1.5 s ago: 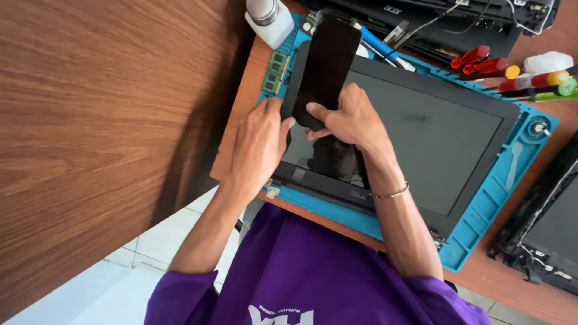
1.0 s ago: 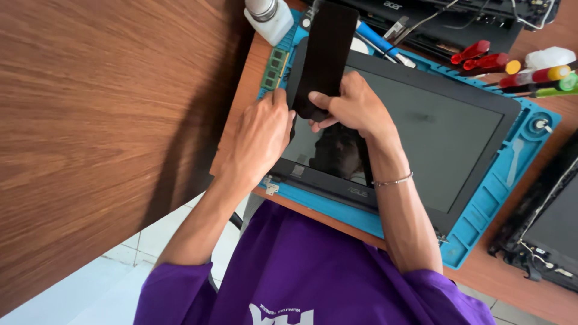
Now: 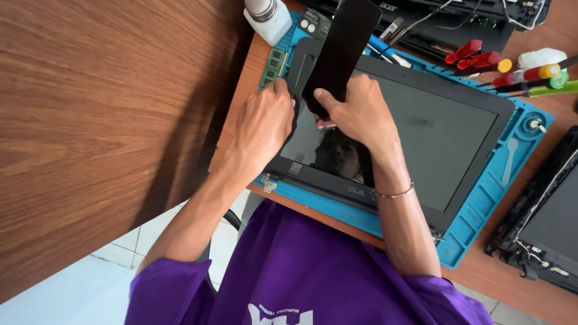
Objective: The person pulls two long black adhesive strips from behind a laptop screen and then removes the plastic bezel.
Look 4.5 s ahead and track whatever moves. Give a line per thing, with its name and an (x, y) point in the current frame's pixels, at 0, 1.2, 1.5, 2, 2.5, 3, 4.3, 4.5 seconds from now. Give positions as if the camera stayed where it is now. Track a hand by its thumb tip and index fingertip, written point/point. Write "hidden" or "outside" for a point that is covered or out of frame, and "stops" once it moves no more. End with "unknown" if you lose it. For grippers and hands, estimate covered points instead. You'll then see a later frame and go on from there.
thin black plastic sheet: (341, 56) (333, 70) (322, 83) (312, 96) (307, 117) (307, 125) (306, 120) (305, 114)
left hand: (291, 100)/(280, 96) (281, 124)/(274, 101) (279, 125)/(273, 101) (264, 120)/(272, 104) (267, 121)/(267, 106) stops
right hand: (318, 90)/(326, 101) (303, 99)/(306, 111) (297, 113)/(299, 119) (290, 125)/(293, 138) (281, 139)/(286, 138) (286, 137)/(292, 132) (290, 139)/(305, 153) (290, 131)/(306, 149)

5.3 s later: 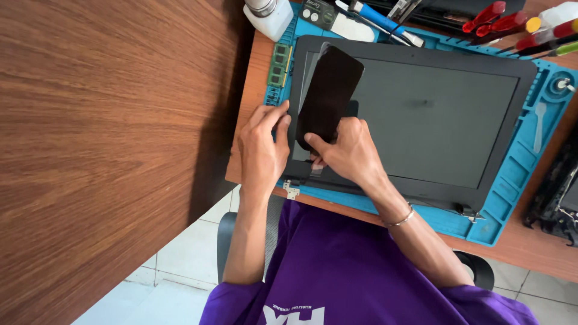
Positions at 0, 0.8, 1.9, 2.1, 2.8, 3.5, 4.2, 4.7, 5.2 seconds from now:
thin black plastic sheet: (329, 96) (345, 69) (343, 47) (340, 37) (347, 39) (346, 39) (342, 34) (350, 30) (341, 45)
right hand: (308, 135)/(319, 147) (315, 103)/(314, 111) (312, 85)/(313, 93) (314, 80)/(317, 90) (312, 76)/(313, 88) (310, 76)/(313, 89) (314, 75)/(313, 79) (313, 72)/(314, 88) (310, 86)/(313, 101)

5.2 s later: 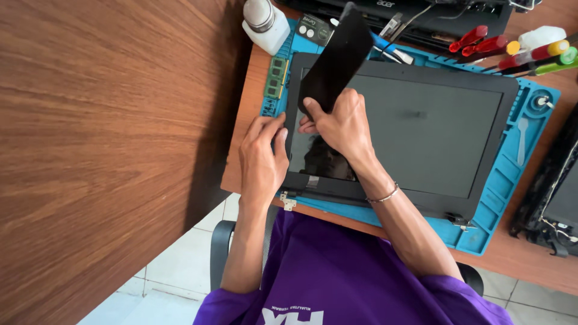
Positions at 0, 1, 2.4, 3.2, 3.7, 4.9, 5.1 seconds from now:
thin black plastic sheet: (336, 61) (330, 107) (315, 148) (321, 130) (318, 123) (327, 94) (328, 93)
left hand: (284, 129)/(283, 114) (284, 131)/(284, 117) (285, 133)/(284, 117) (284, 129)/(284, 115) (295, 162)/(280, 139) (293, 141)/(281, 135) (293, 142)/(280, 132)
right hand: (306, 99)/(309, 113) (304, 132)/(303, 139) (305, 172)/(311, 177) (299, 157)/(302, 170) (307, 152)/(314, 166) (308, 125)/(312, 141) (308, 125)/(311, 139)

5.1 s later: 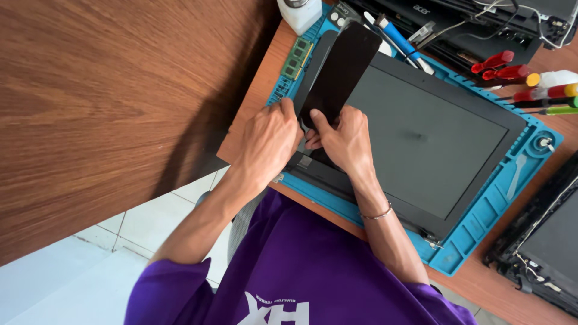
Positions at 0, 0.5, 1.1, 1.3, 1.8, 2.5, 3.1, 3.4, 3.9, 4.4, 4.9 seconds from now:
thin black plastic sheet: (341, 76) (362, 70) (372, 68) (367, 73) stops
left hand: (294, 126)/(283, 112) (291, 124)/(283, 111) (296, 122)/(284, 116) (296, 121)/(285, 116) (293, 121)/(284, 108) (280, 178)/(282, 143) (291, 181)/(296, 147) stops
right hand: (312, 111)/(312, 126) (330, 108)/(343, 136) (348, 119)/(373, 129) (332, 114)/(318, 96) (308, 100)/(298, 93) (310, 181)/(311, 145) (308, 187)/(311, 156) (306, 184)/(310, 155) (294, 183)/(311, 159) (286, 184)/(309, 157) (288, 184)/(310, 159)

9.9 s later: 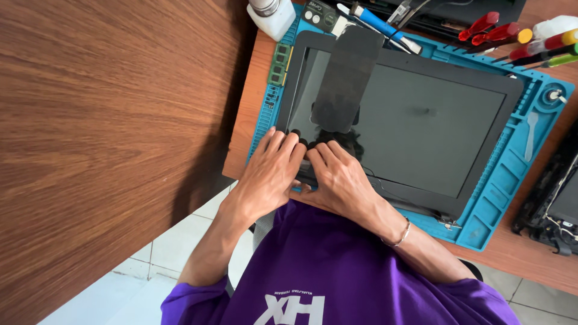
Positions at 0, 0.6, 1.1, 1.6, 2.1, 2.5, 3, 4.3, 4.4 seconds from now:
left hand: (292, 178)/(297, 156) (296, 182)/(296, 157) (295, 183)/(295, 155) (274, 187)/(276, 169) (291, 194)/(299, 159) (278, 185)/(296, 158) (282, 187)/(291, 163) (288, 191)/(291, 164) (290, 191)/(290, 164)
right hand: (299, 187)/(313, 161) (300, 186)/(311, 162) (299, 187)/(310, 162) (284, 189)/(308, 161) (293, 192)/(308, 161) (286, 193)/(309, 166) (289, 192)/(309, 166) (293, 192)/(308, 164) (294, 192)/(307, 164)

